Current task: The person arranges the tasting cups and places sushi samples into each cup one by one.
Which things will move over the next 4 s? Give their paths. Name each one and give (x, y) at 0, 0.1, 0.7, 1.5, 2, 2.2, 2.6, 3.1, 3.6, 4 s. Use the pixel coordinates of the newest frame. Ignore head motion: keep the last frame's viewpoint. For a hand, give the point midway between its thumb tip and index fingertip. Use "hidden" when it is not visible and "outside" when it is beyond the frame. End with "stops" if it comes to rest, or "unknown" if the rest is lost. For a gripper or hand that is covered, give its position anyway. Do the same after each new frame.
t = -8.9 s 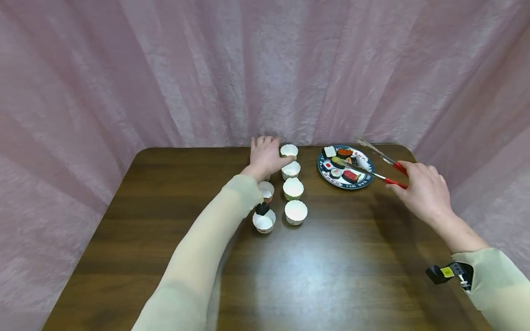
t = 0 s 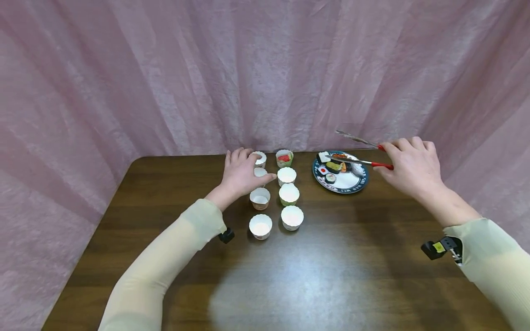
metal tongs with red handles: hidden (376, 157) (384, 168) (388, 177) (387, 177) (387, 176) (387, 177) (390, 176) (394, 170) (381, 162)
white and grey nigiri sushi: (356, 168) (356, 168) (356, 168) (356, 168) (356, 168) (357, 168) (357, 168) (359, 169) (360, 163) (344, 156)

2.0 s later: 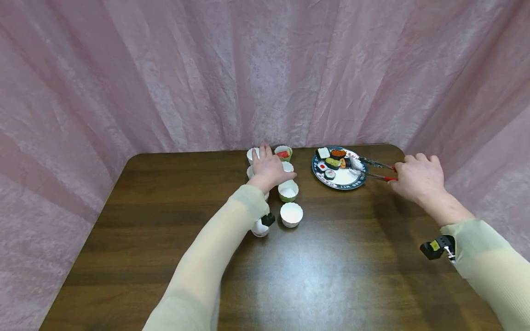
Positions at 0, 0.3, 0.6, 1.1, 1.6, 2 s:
metal tongs with red handles: (387, 173) (387, 172) (386, 172) (390, 172) (394, 166) (381, 158)
white and grey nigiri sushi: (355, 164) (356, 164) (356, 164) (358, 165) (359, 159) (343, 152)
right hand: (390, 180) (390, 180) (391, 181) (396, 178) (397, 171) (381, 162)

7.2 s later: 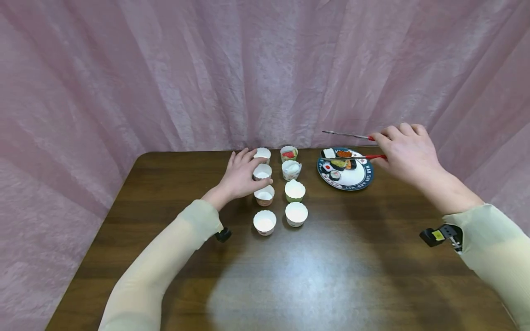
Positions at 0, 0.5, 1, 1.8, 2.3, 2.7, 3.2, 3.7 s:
metal tongs with red handles: (368, 148) (378, 155) (384, 166) (388, 176) (373, 174) stops
left hand: (267, 170) (270, 178) (277, 188) (288, 191) (291, 190) stops
right hand: (369, 149) (380, 155) (385, 168) (388, 178) (374, 174) (370, 176) stops

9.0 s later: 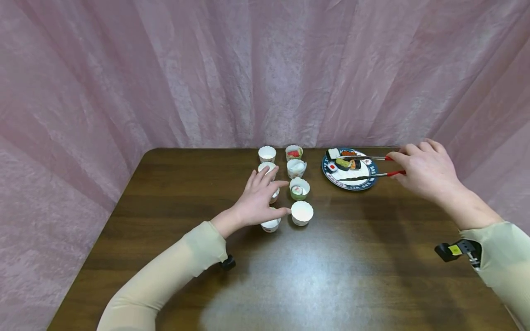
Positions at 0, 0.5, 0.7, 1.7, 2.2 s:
metal tongs with red handles: (386, 166) (387, 170) (387, 170) (373, 155) (363, 153)
left hand: (286, 196) (292, 208) (294, 210) (298, 215) unknown
right hand: (388, 167) (390, 171) (390, 171) (375, 151) (363, 148)

